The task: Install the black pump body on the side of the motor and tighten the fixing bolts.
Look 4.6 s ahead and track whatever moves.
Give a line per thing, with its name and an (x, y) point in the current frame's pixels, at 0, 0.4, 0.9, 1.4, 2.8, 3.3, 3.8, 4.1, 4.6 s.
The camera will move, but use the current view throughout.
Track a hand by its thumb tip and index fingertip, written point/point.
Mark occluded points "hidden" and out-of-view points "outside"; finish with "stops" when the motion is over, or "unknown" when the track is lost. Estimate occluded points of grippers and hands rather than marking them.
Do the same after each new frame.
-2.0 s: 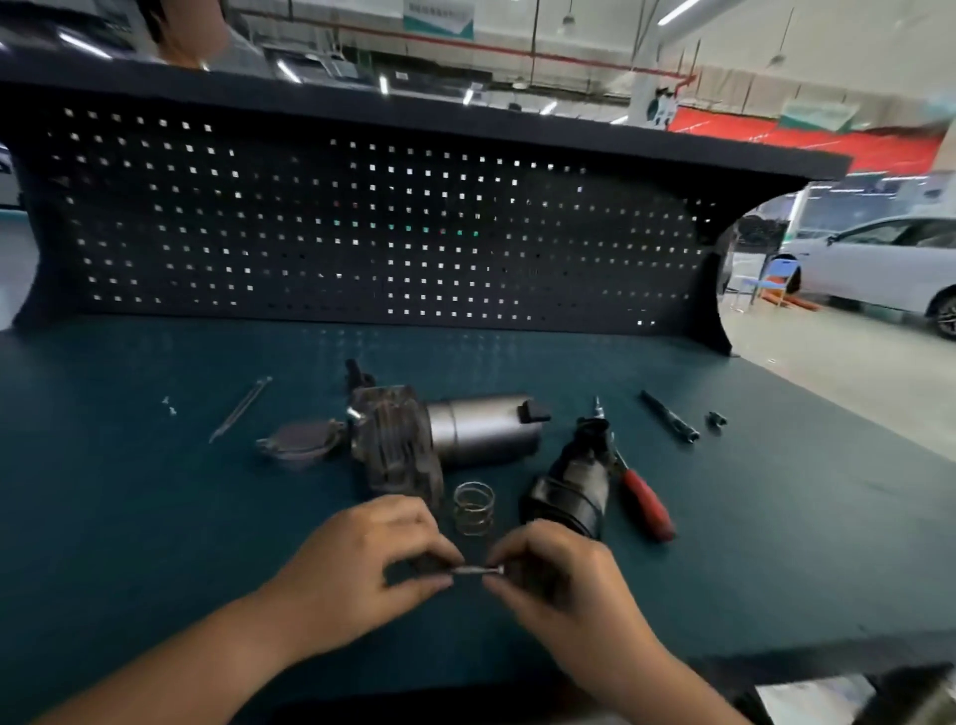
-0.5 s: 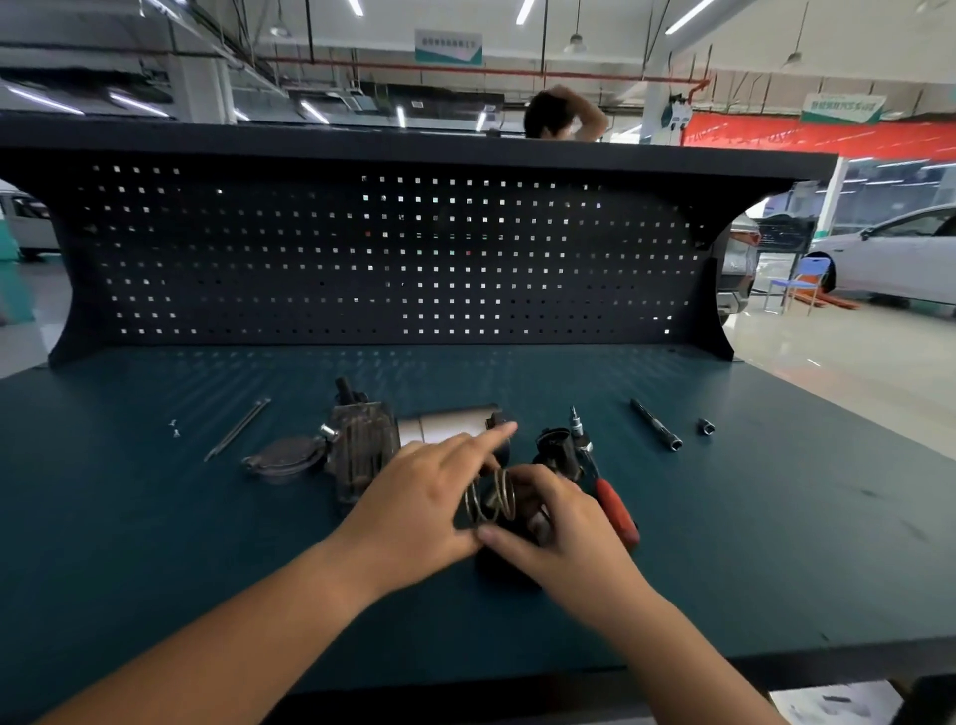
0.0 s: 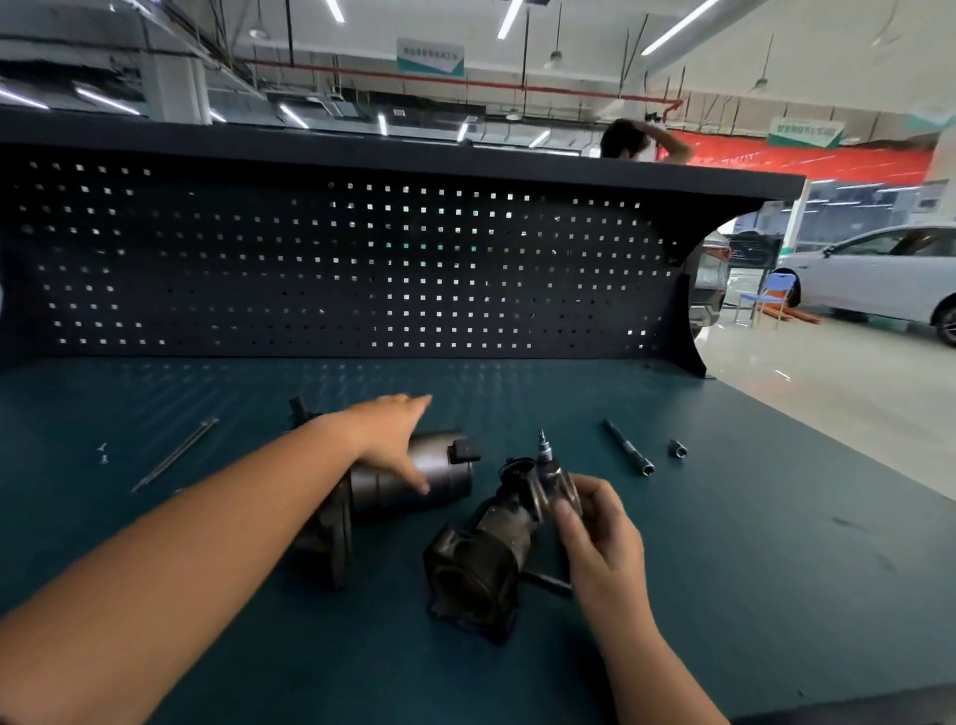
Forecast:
silver motor with cast housing: (385, 486) (382, 488) (325, 461) (268, 485) (260, 497) (270, 487) (233, 483) (237, 480) (244, 477)
black pump body: (490, 553) (490, 553) (490, 553) (490, 553) (475, 550) (448, 438) (353, 435) (339, 436) (345, 436)
metal coil spring: (553, 495) (534, 506) (531, 506) (429, 493) (349, 536) (349, 536) hidden hidden hidden
left hand: (429, 490)/(431, 388) (433, 493)/(429, 417) (374, 434)/(328, 352) (326, 460)/(241, 387) (294, 473)/(276, 399) (314, 462)/(274, 389) (270, 440)/(235, 387) (272, 440)/(236, 389) (298, 465)/(238, 387)
right hand: (545, 505)/(550, 498) (519, 518)/(538, 499) (510, 516)/(534, 503) (403, 516)/(428, 482) (455, 503)/(482, 510) (444, 456)/(471, 417) (333, 464)/(381, 411) (313, 453)/(365, 398) (319, 468)/(363, 409)

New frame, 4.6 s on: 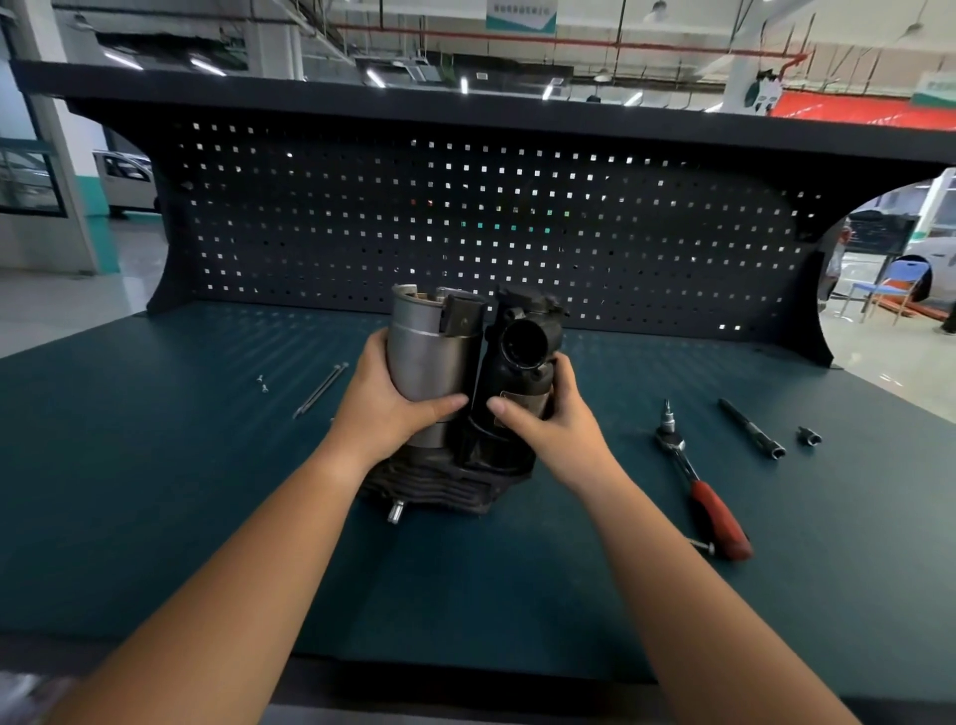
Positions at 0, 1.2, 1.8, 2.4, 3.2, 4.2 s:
silver fixing bolt: (701, 546) hidden hidden hidden hidden (610, 446)
left hand: (466, 402)/(407, 328) (456, 401)/(402, 327) (455, 399)/(406, 326) (457, 399)/(407, 323) (448, 396)/(401, 324) (446, 399)/(398, 324)
right hand: (485, 407)/(517, 358) (477, 400)/(511, 353) (475, 408)/(517, 360) (476, 415)/(519, 371) (559, 333)/(517, 336) (613, 445)/(623, 450)

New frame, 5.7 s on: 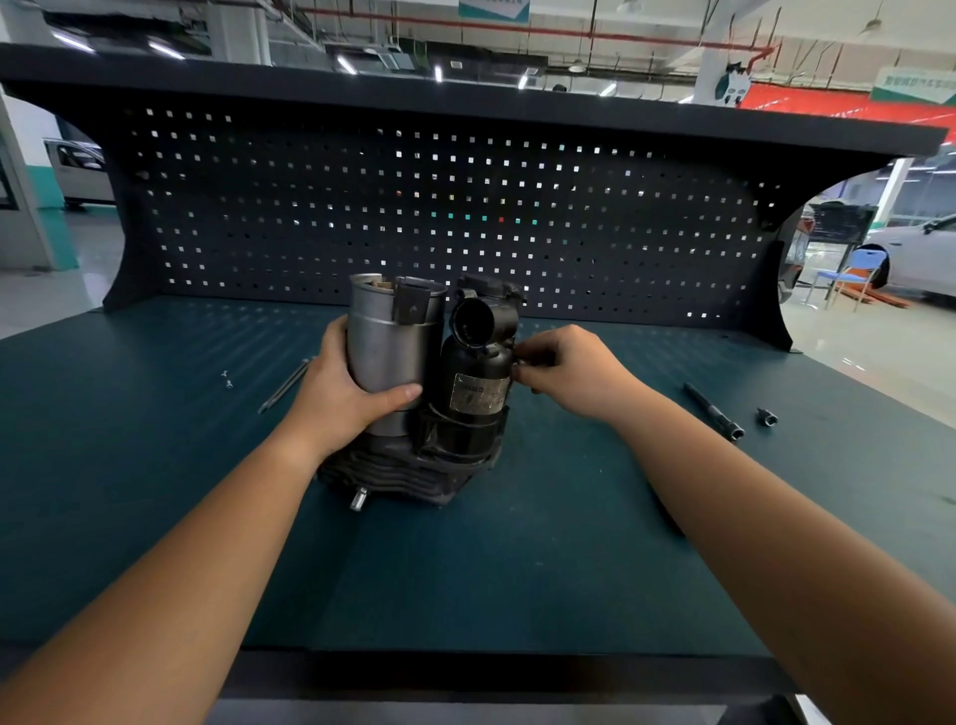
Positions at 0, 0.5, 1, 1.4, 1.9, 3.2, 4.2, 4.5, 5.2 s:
silver fixing bolt: (515, 363) hidden hidden hidden (509, 396) (508, 399) (506, 399) hidden hidden
left hand: (414, 389)/(363, 314) (414, 388)/(361, 313) (414, 388)/(364, 314) (413, 388)/(363, 314) (413, 389)/(363, 314) (411, 389)/(362, 314) (416, 389)/(367, 314) (418, 389)/(367, 314) (389, 338)/(374, 312)
right hand: (509, 364)/(499, 363) (505, 398)/(500, 392) (501, 396)/(504, 393) (499, 400)/(503, 396) (506, 387)/(492, 397) (509, 397)/(500, 388) (502, 398)/(501, 394) (503, 395)/(492, 391) (461, 378)/(444, 362)

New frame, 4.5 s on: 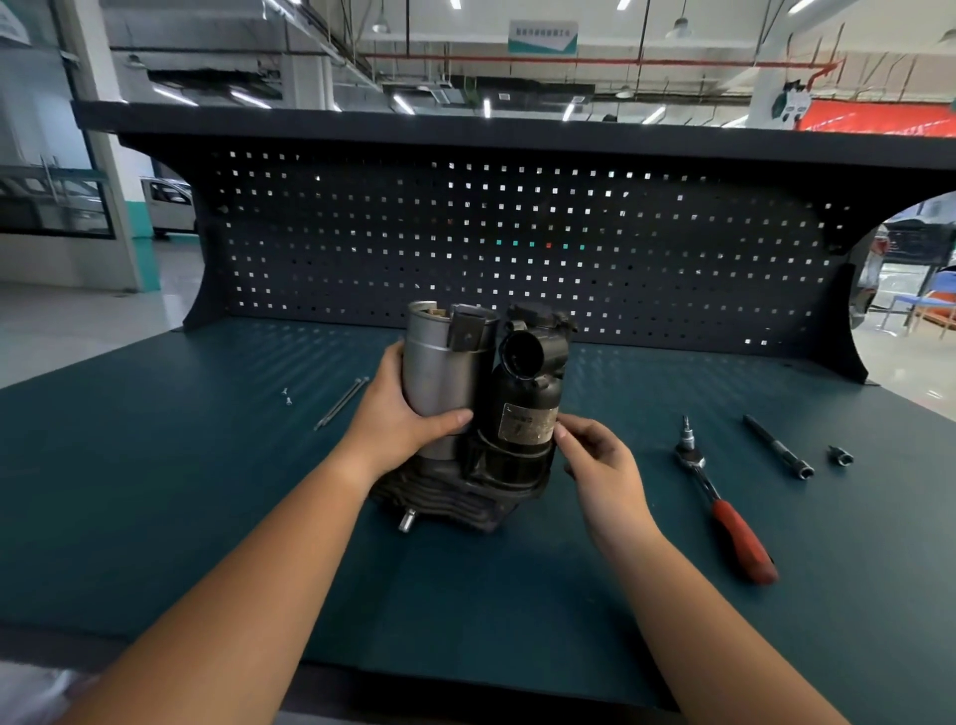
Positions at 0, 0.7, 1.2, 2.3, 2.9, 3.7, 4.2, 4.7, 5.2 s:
silver motor with cast housing: (444, 417) (440, 416) (435, 410) (449, 416) (456, 453) (444, 450) stops
black pump body: (524, 401) (512, 408) (500, 414) (464, 415) (464, 430) (455, 426) stops
red-handled ratchet wrench: (719, 505) (719, 505) (719, 505) (719, 505) (719, 505) (718, 500) (717, 497) (740, 418) (607, 436)
left hand: (467, 414)/(420, 339) (442, 364)/(428, 338) (478, 418)/(417, 351) (380, 290)/(365, 219) (561, 333)/(538, 329) (538, 339)/(523, 346) (539, 335)/(520, 336) (529, 324)/(526, 337) (520, 323)/(527, 338)
right hand: (552, 423)/(540, 419) (512, 405)/(494, 389) (482, 407)/(481, 391) (456, 422)/(474, 362) (484, 431)/(496, 379) (608, 453)/(636, 414) (712, 495)/(722, 503) (706, 420)/(700, 405) (583, 452)/(582, 460)

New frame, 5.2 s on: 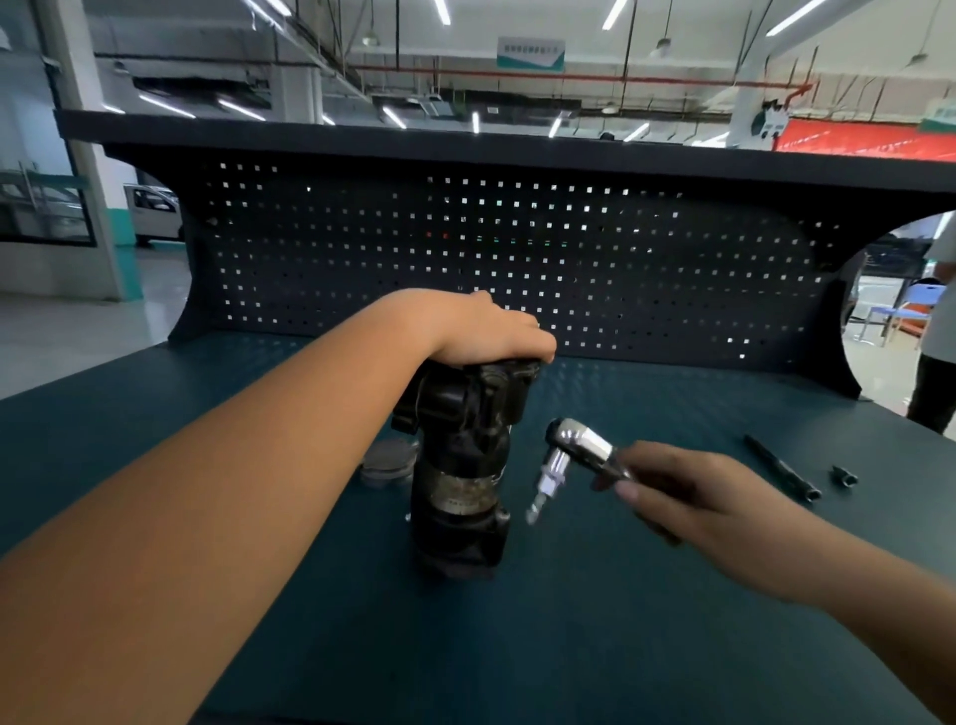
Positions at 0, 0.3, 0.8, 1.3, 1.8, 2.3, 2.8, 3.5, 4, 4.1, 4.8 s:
red-handled ratchet wrench: (642, 481) (648, 471) (594, 458) (584, 451) (579, 451) (579, 451) (672, 552) (650, 501) (563, 472) (562, 474) (681, 574)
left hand: (532, 347)/(538, 363) (538, 345)/(534, 362) (561, 351)/(540, 367) (553, 348)/(532, 370) (559, 350)/(529, 369) (552, 347)/(530, 367) (551, 349)/(522, 369) (554, 354)/(526, 368) (521, 338)/(522, 351) (523, 339)/(524, 352) (510, 334)/(520, 345)
right hand: (607, 490)/(603, 497) (590, 461)/(570, 435) (538, 454)/(535, 451) (531, 450)/(523, 447) (526, 447)/(517, 447) (511, 466)/(538, 465) (487, 466)/(565, 500) (490, 470)/(524, 484) (482, 457)/(550, 474) (483, 459)/(548, 469) (558, 453)/(557, 460)

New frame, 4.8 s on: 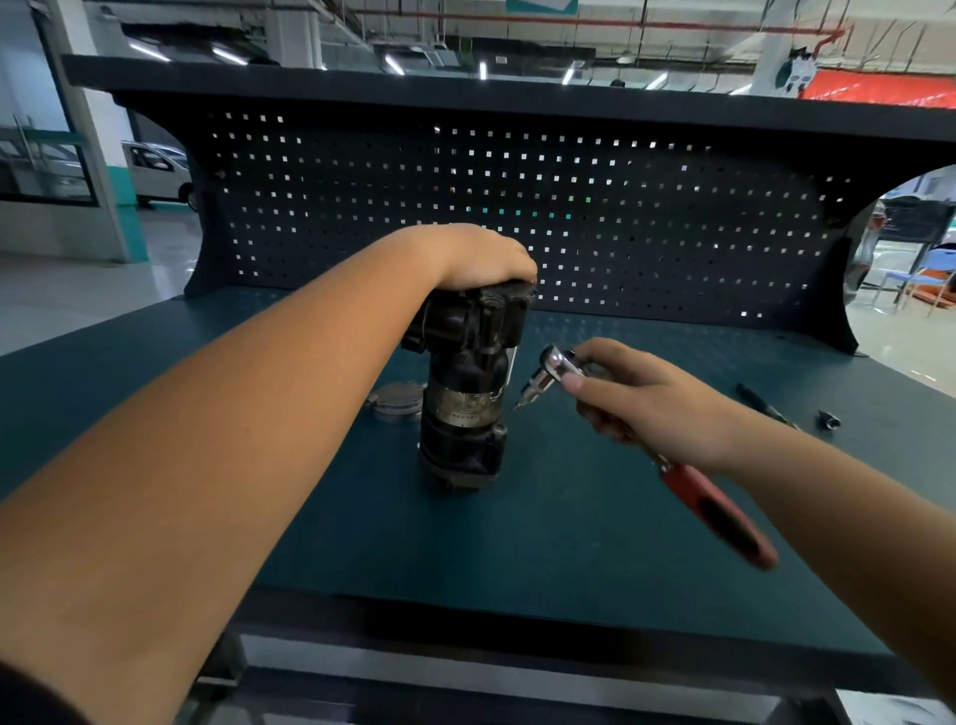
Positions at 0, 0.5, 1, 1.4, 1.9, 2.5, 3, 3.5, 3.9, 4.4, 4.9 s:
silver motor with cast housing: (459, 395) (461, 395) (462, 397) (459, 396) (455, 395) (454, 363) (513, 373) (528, 393) (531, 406) (499, 394) (499, 394)
black pump body: (468, 378) (483, 375) (488, 369) (481, 365) (477, 360) (514, 332) (596, 322) (608, 338) (617, 354) (665, 364) (665, 364)
red-handled ratchet wrench: (654, 456) (690, 452) (692, 454) (738, 453) (772, 456) (772, 456) (772, 456) (772, 456) (772, 456) (772, 456) (779, 464)
left hand: (514, 274)/(524, 286) (529, 273)/(528, 292) (549, 268)/(538, 279) (543, 273)/(535, 282) (523, 271)/(533, 289) (447, 277)/(503, 310) (524, 270)/(520, 316) (566, 336)/(516, 359) (558, 359)/(518, 371) (678, 349)/(694, 342) (680, 445)/(666, 426)
right hand: (555, 373)/(554, 380) (633, 403)/(642, 439) (600, 375)/(623, 382) (683, 431)/(685, 437) (378, 404)/(535, 312) (450, 409)/(555, 316) (553, 369)/(602, 330) (576, 368)/(625, 358) (580, 377)/(623, 394) (689, 362)/(699, 350) (764, 469)/(752, 459)

